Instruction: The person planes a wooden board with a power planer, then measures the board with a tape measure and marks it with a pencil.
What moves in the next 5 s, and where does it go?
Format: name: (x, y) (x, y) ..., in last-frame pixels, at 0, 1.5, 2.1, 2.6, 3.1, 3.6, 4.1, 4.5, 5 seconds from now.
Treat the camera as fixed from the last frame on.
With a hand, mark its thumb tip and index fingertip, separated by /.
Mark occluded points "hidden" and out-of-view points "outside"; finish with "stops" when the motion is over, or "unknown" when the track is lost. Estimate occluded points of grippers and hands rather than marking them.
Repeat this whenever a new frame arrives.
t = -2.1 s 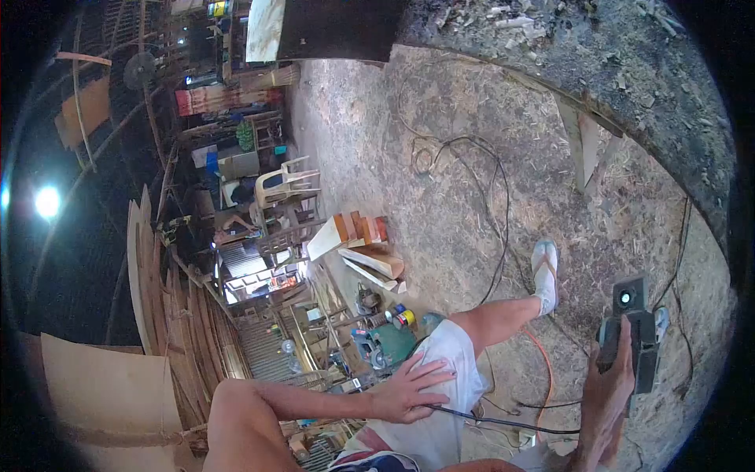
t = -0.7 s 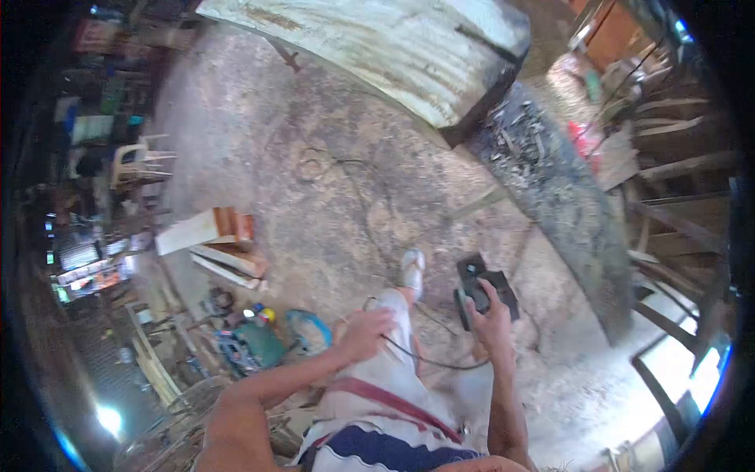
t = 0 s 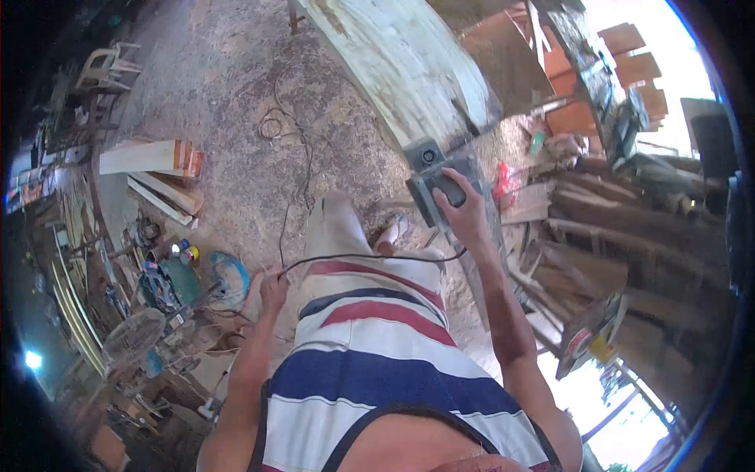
grey-green power planer: (441, 186) (391, 61) (465, 128) (429, 43) (427, 18) (470, 68) outside outside (380, 39)
black power cord: (366, 256) (337, 171) (342, 209) (373, 182) (345, 107) (416, 132) (415, 40) (331, 66) (307, 127)
left hand: (286, 275)/(285, 278) (276, 206)/(290, 213) (292, 198)/(299, 204) (289, 194)/(298, 202) (267, 85)/(273, 87) (381, 65)/(374, 47) (367, 52)/(372, 47) (256, 64)/(264, 72) (246, 100)/(260, 114)
right hand: (439, 193)/(446, 171) (387, 57)/(394, 43) (467, 139)/(474, 123) (429, 36)/(436, 30) (428, 8)/(434, 6) (476, 73)/(481, 64) outside outside (383, 54)/(388, 36)

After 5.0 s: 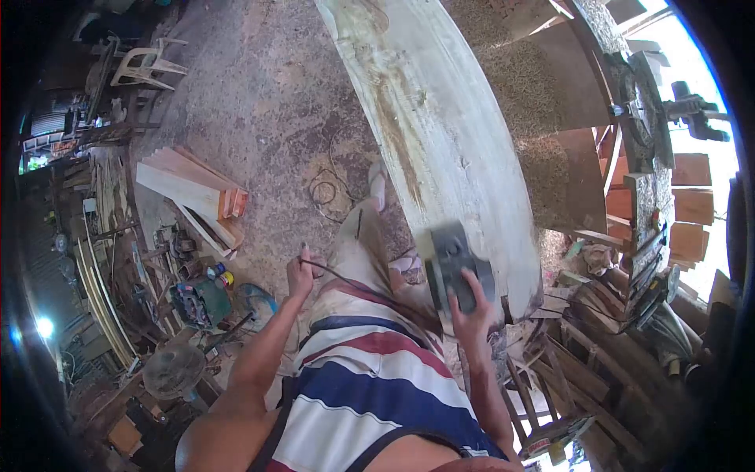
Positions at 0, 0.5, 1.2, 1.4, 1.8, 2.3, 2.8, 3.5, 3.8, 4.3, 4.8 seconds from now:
grey-green power planer: (457, 269) (376, 58) outside outside (383, 114) (321, 1) outside outside outside outside outside
black power cord: (366, 295) (368, 223) (324, 78) (316, 78) (326, 210) (332, 133) (306, 83) (313, 80) (282, 97) (317, 107) (322, 55)
left hand: (306, 251)/(319, 259) (282, 199)/(300, 213) (253, 137)/(273, 147) (252, 141)/(269, 153) (259, 211)/(271, 217) (257, 154)/(273, 159) (246, 142)/(262, 150) (243, 108)/(258, 115) (240, 114)/(254, 124) (254, 89)/(260, 113) (247, 108)/(259, 118)
right hand: (454, 294)/(465, 272) (368, 55)/(378, 42) outside outside (379, 134)/(387, 110) outside outside outside outside (357, 1)/outside outside

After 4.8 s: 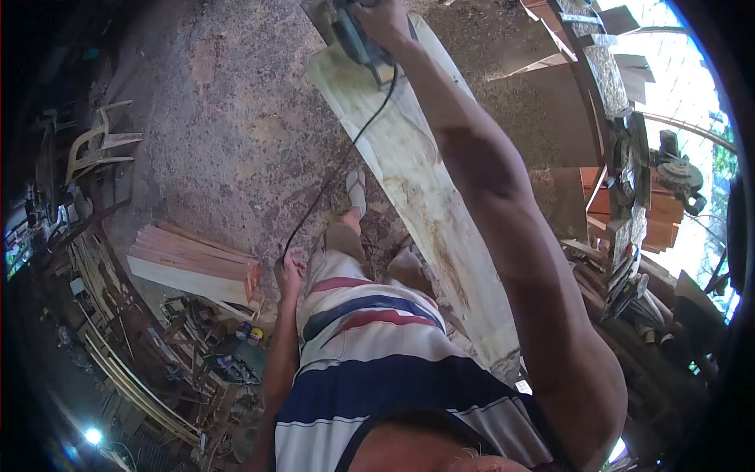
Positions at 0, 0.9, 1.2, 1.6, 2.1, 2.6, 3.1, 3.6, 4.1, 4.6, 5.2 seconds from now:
grey-green power planer: (363, 28) (422, 96) (395, 39) (427, 98) (459, 128) (417, 20) (500, 258) (504, 332) (504, 345) (488, 349) (480, 353)
black power cord: (342, 163) (410, 231) (422, 205) (418, 211) (430, 227) (448, 184) (450, 244) (472, 358) (449, 350) (421, 349) (412, 353)
left hand: (286, 249)/(299, 252) (377, 148)/(364, 127) (374, 148)/(365, 128) (375, 118)/(365, 103) (399, 125)/(390, 100) (395, 127)/(388, 101) (401, 129)/(392, 105) (445, 302)/(450, 282) (447, 303)/(453, 284) (368, 341)/(366, 336) (369, 355)/(371, 343)
right hand: (352, 1)/outside (427, 93)/(434, 75) (388, 11)/(396, 4) (439, 90)/(445, 76) (469, 130)/(476, 111) outside (511, 272)/(519, 255) (513, 345)/(521, 331) (515, 359)/(521, 344) (498, 369)/(506, 357) (484, 375)/(494, 364)

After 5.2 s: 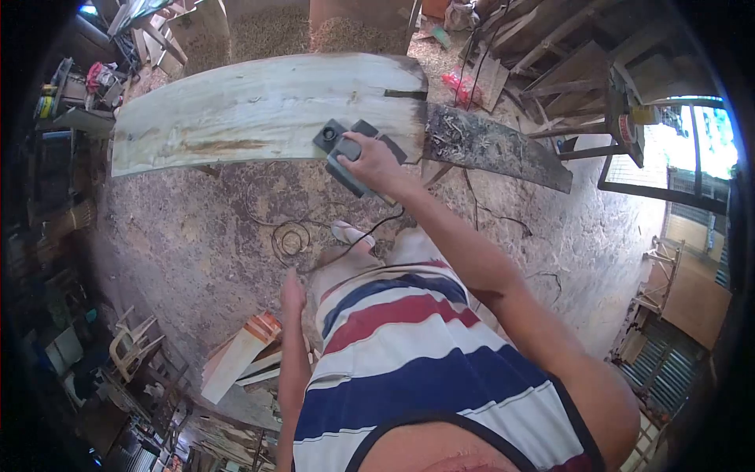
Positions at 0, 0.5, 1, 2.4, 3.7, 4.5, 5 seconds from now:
grey-green power planer: (355, 155) (504, 178) (493, 137) (496, 143) stops
black power cord: (356, 242) (454, 185) (442, 184) (401, 201) stops
left hand: (297, 280)/(290, 268) (386, 110)/(356, 97) (391, 107)/(360, 95) (409, 360)/(398, 360) (421, 281)/(424, 288) (450, 315)/(450, 315) (388, 350)/(386, 350)
right hand: (343, 158)/(350, 138) (509, 178)/(511, 162) (502, 138)/(501, 123) (474, 261)/(471, 253) (626, 157)/(624, 159) (473, 173)/(466, 168) (432, 222)/(424, 220)

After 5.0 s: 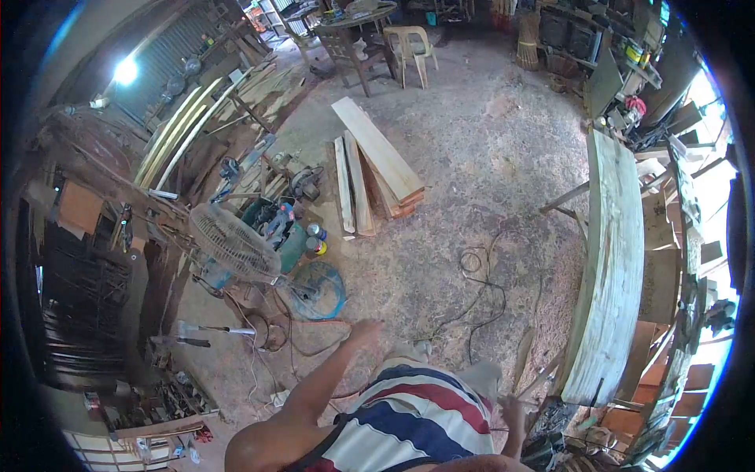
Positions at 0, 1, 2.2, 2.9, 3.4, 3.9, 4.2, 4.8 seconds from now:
orange and teal tape measure: hidden hidden (337, 19) (337, 19) (337, 19) (337, 22) (342, 16) (353, 18)
left hand: (383, 333)/(378, 330) (448, 256)/(444, 257) (410, 104)/(412, 113) (348, 68)/(352, 74) (355, 62)/(359, 66) (346, 51)/(350, 53) (379, 48)/(383, 49) (352, 13)/(349, 18)
right hand: (501, 404)/(502, 397) (551, 181)/(551, 182) (488, 94)/(491, 95) (363, 22)/(363, 24) (336, 17)/(337, 14) (335, 23)/(338, 20) (338, 14)/(339, 17) (348, 18)/(352, 22)

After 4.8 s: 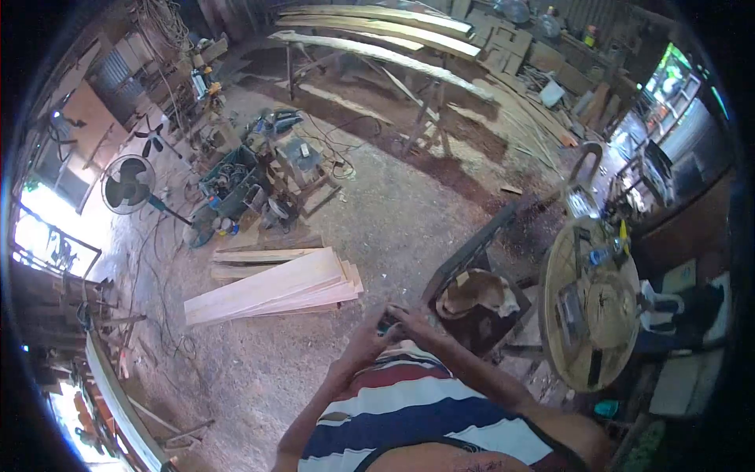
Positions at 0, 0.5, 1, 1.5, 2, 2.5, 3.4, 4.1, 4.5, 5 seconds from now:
orange and teal tape measure: (385, 323) (252, 405) (216, 426) (179, 442) (162, 445) stops
left hand: (400, 327)/(394, 310) (255, 402)/(260, 394) (224, 423)/(232, 423) (180, 439)/(186, 438) (157, 447)/(158, 443) stops
right hand: (390, 308)/(383, 316) (255, 393)/(260, 400) (184, 332)/(187, 333) (139, 392)/(143, 391) (137, 387)/(141, 385) (121, 396)/(122, 396) (119, 408)/(116, 409) stops

